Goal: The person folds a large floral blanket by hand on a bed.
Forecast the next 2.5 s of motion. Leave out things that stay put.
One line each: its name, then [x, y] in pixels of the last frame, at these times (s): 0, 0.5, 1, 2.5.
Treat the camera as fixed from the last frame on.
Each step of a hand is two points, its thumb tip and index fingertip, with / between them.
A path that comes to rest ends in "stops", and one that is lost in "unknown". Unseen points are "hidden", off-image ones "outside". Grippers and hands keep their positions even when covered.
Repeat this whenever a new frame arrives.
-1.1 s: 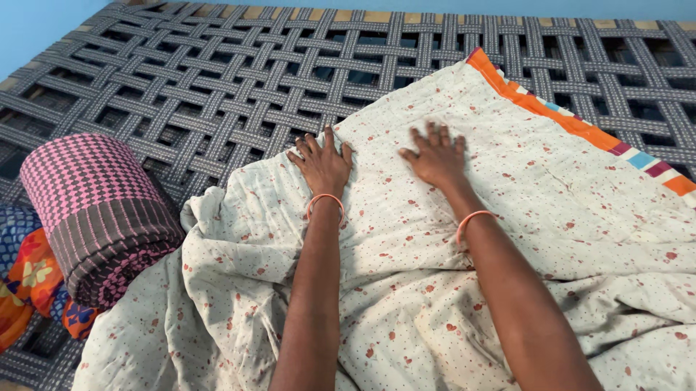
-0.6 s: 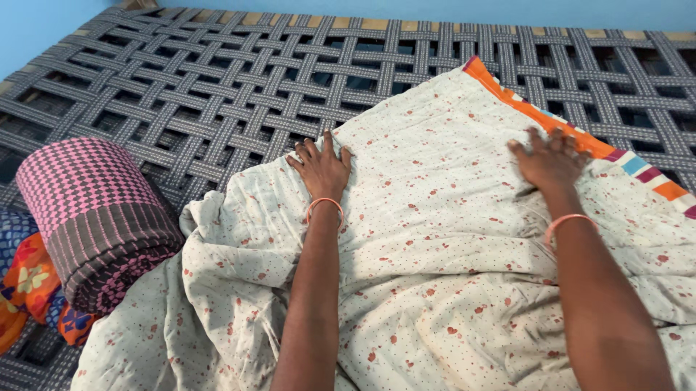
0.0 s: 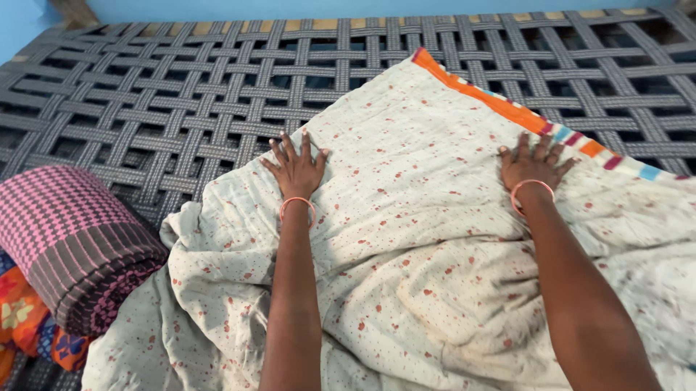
white floral blanket with orange border: [397, 248] [408, 273] [409, 295] [432, 234]
left hand: [325, 152]/[303, 132] [343, 182]/[326, 164] [353, 202]/[332, 180] [560, 167]/[538, 149]
right hand: [505, 150]/[527, 134] [514, 201]/[529, 182] [530, 275]/[547, 246] outside

